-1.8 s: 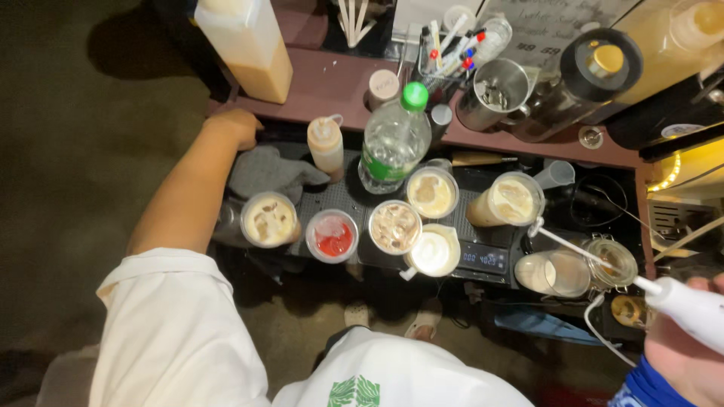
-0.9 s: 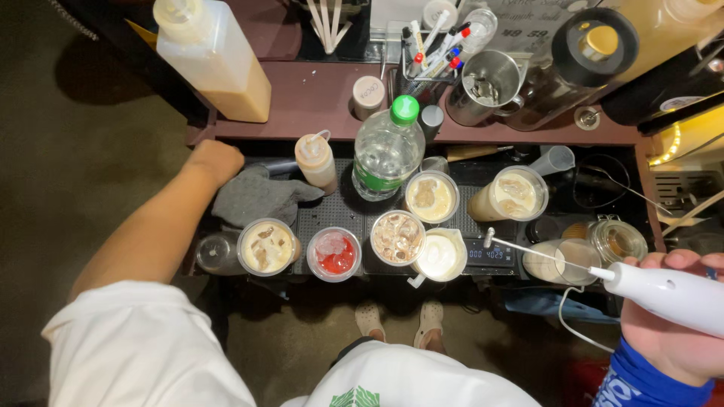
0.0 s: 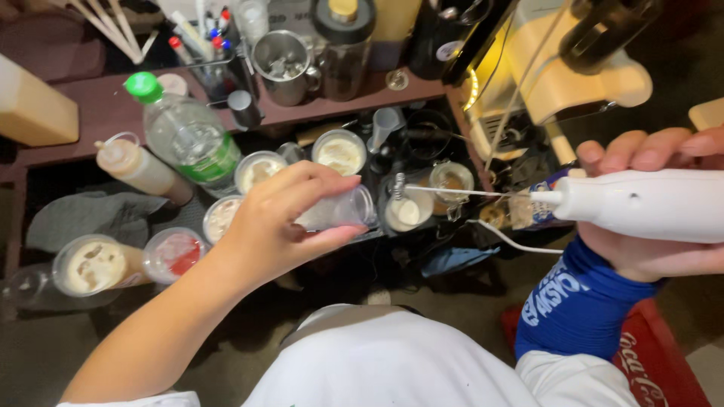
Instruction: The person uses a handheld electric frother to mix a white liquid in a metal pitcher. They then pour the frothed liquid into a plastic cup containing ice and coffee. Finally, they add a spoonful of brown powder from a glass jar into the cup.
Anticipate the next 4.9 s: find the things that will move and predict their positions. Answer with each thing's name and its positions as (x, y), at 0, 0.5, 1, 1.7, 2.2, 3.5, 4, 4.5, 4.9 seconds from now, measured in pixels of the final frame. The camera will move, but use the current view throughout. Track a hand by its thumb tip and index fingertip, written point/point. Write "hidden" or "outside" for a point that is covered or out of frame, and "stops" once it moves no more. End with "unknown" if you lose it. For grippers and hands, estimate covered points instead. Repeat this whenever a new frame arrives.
white handheld electric frother: (636, 206) outside outside outside stops
narrow clear plastic frother cover: (337, 210) outside outside hidden hidden hidden hidden hidden hidden
plastic measuring jug with handle: (294, 230) (294, 230) (294, 230) (294, 230) (311, 229) (382, 125) (377, 125) stops
left hand: (355, 225)/(351, 176) outside outside (303, 269)/(276, 261) (307, 269)/(301, 265) (371, 171)/(336, 131) (377, 176)/(334, 138) stops
right hand: outside/(665, 157) outside outside (472, 11)/outside (314, 267)/(306, 266) (386, 99)/(407, 102) (374, 103)/(395, 102) stops

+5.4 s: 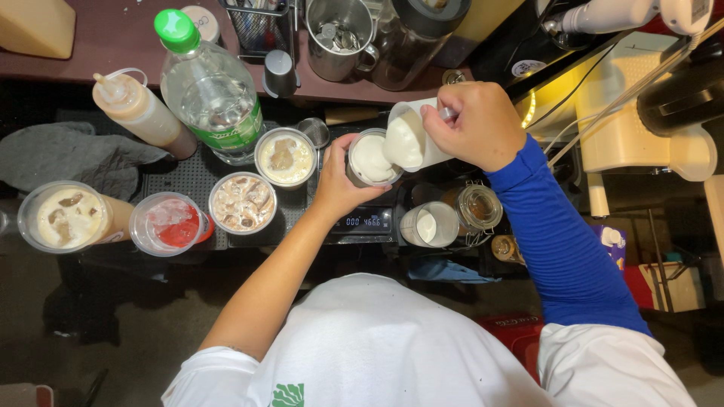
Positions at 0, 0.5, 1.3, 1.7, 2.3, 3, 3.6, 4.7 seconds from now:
plastic measuring jug with handle: (417, 136) (410, 134) (432, 123) (334, 107) (293, 128) (291, 126) (311, 107) (79, 195)
left hand: (387, 188)/(356, 136) (386, 190)/(353, 137) (355, 234)/(318, 187) (300, 283)/(291, 244) (268, 288)/(266, 258) (269, 283)/(270, 255) (257, 278)/(255, 257) (124, 264)/(58, 230)
right hand: (425, 110)/(450, 119) (416, 110)/(441, 113) (454, 83)/(476, 103) (345, 70)/(372, 80) (277, 105)/(305, 109) (277, 103)/(306, 106) (306, 74)/(341, 78) (36, 182)/(66, 169)

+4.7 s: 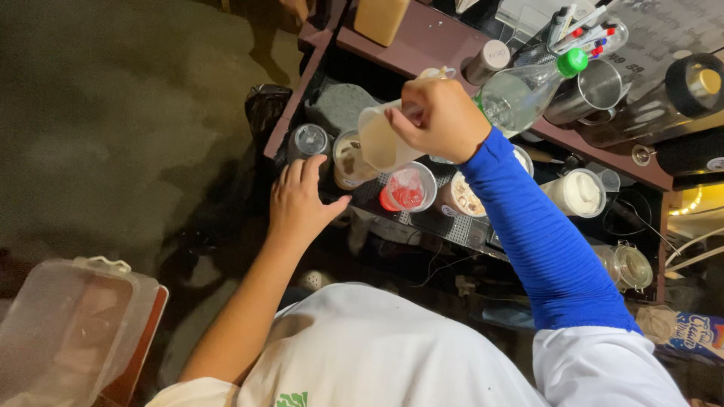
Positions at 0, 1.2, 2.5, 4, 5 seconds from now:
plastic measuring jug with handle: (387, 136) (383, 108) (366, 116) (382, 126) (380, 119)
left hand: (347, 200)/(323, 156) (364, 189)/(325, 106) (360, 198)/(321, 108) (393, 98)/(393, 64) (392, 92)/(390, 71)
right hand: (391, 116)/(408, 114) (353, 136)/(373, 128) (364, 157)/(364, 145) (390, 52)/(402, 52) (412, 35)/(415, 42)

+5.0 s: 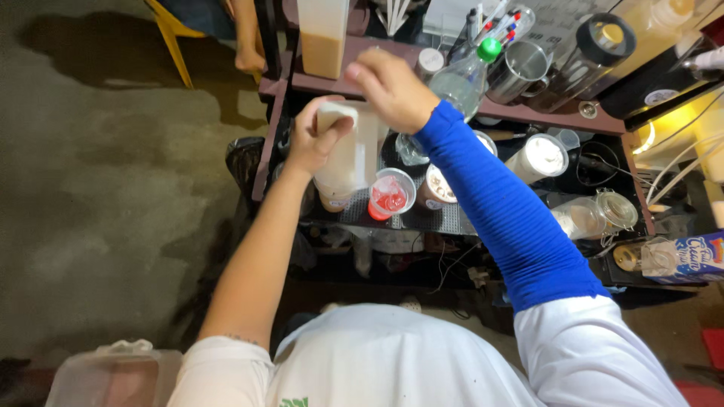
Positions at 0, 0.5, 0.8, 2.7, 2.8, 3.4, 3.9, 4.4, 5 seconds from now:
plastic measuring jug with handle: (347, 147) (347, 133) (347, 146) (355, 141) (359, 152) (351, 139) (358, 148) (380, 131) (376, 129)
left hand: (351, 122)/(344, 104) (352, 106)/(344, 101) (353, 121)/(340, 104) (364, 121)/(347, 96) (369, 126)/(350, 101) (365, 116)/(337, 96) (366, 116)/(327, 81) (296, 304)/(293, 315) (315, 337)/(310, 339)
right hand: (353, 73)/(357, 77) (372, 180)/(361, 160) (373, 197)/(358, 177) unknown

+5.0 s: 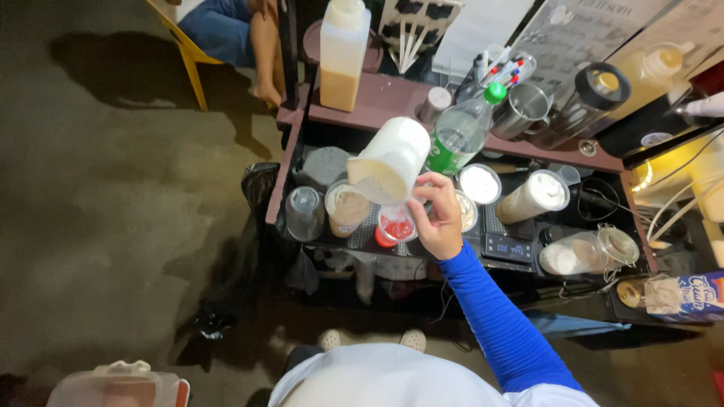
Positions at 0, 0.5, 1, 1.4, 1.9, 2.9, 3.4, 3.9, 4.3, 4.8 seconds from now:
plastic measuring jug with handle: (388, 161) (424, 193) (530, 292) (529, 281) (496, 291) (553, 272) (566, 270) (570, 279) (569, 284) (563, 289)
tall clear plastic cream cup: (570, 254) (570, 254) (570, 254) (570, 254) (581, 263) (633, 257) (677, 249) (666, 262) (688, 276) (635, 276)
left hand: (315, 366)/(310, 367) (357, 339)/(357, 325) (537, 339)/(536, 322) (527, 318)/(524, 311) (491, 317)/(487, 320) (545, 293)/(532, 297) (551, 292)/(534, 295) (554, 297)/(536, 302) (557, 303)/(538, 306) (550, 309)/(532, 313)
right hand: (410, 203)/(414, 193) (468, 244)/(438, 236) (519, 336)/(528, 326) (531, 325)/(536, 314) (562, 274)/(603, 258) (616, 280)/(591, 260) (651, 270)/(609, 259) (652, 290)/(670, 251) (658, 298)/(651, 278) (620, 303)/(596, 290)

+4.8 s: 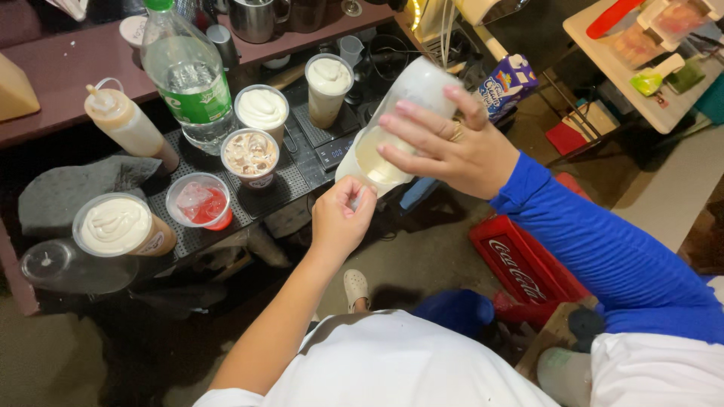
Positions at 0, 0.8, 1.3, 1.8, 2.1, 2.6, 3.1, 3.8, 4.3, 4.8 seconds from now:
plastic measuring jug with handle: (376, 162) (378, 142) (408, 112) (387, 124) (327, 197) (121, 383) (156, 345) (319, 212) (451, 259) (473, 245)
tall clear plastic cream cup: (409, 113) (423, 90) (460, 58) (460, 92) (407, 74) outside outside hidden hidden hidden
left hand: (374, 189)/(365, 202) (384, 173)/(372, 188) (419, 133)/(411, 146) (397, 145)/(389, 160) (326, 230)/(327, 244) outside (139, 396)/(151, 391) (286, 229)/(297, 230) (422, 239)/(418, 245) (443, 244)/(442, 251)
right hand: (415, 147)/(383, 150) (430, 126)/(402, 133) (466, 91)/(436, 62) (476, 111)/(437, 77) (424, 115)/(378, 34) outside outside (397, 272)/(405, 246) (414, 389)/(418, 386) outside

